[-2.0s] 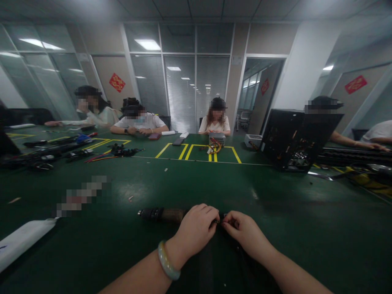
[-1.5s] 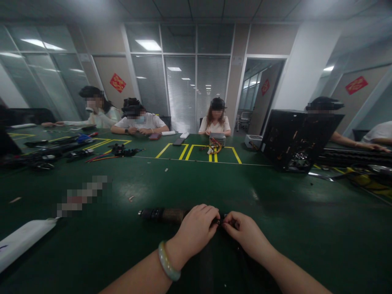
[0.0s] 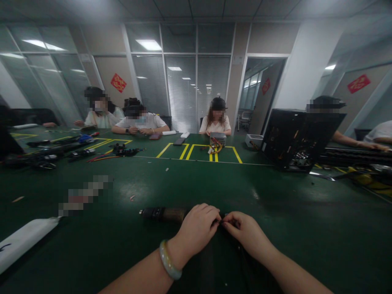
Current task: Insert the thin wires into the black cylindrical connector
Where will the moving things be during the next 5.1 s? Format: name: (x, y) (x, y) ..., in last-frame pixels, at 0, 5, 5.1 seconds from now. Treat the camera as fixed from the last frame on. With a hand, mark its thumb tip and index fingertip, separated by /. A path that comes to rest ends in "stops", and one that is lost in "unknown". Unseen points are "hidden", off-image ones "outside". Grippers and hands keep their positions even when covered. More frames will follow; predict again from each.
black cylindrical electric screwdriver: (186, 216) (204, 236) (206, 231)
left hand: (217, 224)/(220, 222) (226, 233)/(221, 240) (226, 223)/(217, 233)

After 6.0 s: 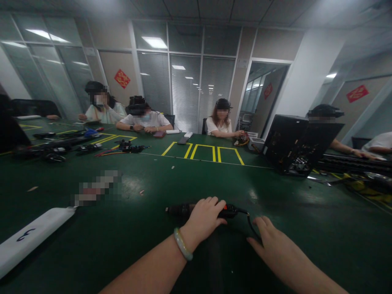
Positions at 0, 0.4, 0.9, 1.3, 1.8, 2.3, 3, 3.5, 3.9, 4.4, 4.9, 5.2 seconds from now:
black cylindrical electric screwdriver: (202, 211) (202, 209) (201, 213) (200, 212) (200, 213) (200, 214) (199, 220) (202, 207) (202, 214) (202, 217) (202, 214) (199, 218)
thin black cable with metal tip: (260, 239) (261, 247) (242, 239) (249, 246) (249, 249) (249, 245) (260, 258) (256, 240) (255, 244) (256, 247) (253, 242) (253, 243)
left hand: (227, 222)/(227, 205) (230, 220)/(228, 205) (227, 224)/(229, 208) (225, 223)/(229, 208) (227, 222)/(230, 208) (229, 222)/(230, 207) (228, 232)/(230, 213) (226, 216)/(232, 205) (235, 228)/(237, 216) (237, 229)/(237, 224) stops
right hand: (253, 237)/(252, 226) (254, 247)/(249, 249) (233, 229)/(230, 224) (240, 241)/(237, 237) (238, 243)/(236, 238) (237, 233)/(239, 233) (250, 253)/(250, 248) (239, 227)/(244, 228) (239, 231)/(243, 233) (246, 235)/(245, 236) (242, 226)/(242, 230) (242, 226)/(241, 228)

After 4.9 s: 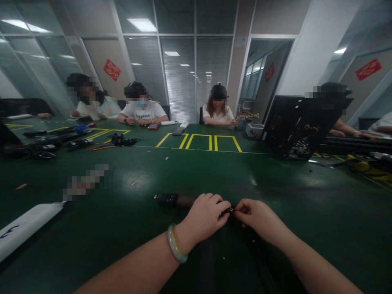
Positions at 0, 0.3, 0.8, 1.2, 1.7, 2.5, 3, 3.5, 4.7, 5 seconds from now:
left hand: (229, 215)/(231, 209) (229, 216)/(229, 209) (226, 222)/(228, 213) (221, 220)/(224, 213) (223, 219)/(226, 214) (225, 217)/(226, 216) (222, 216)/(224, 215) (223, 217)/(226, 216) (225, 217)/(228, 214) (221, 217)/(226, 214)
right hand: (236, 213)/(236, 217) (235, 213)/(235, 215) (236, 219)/(236, 221) (231, 219)/(231, 222) (236, 216)/(235, 218) (232, 216)/(230, 217) stops

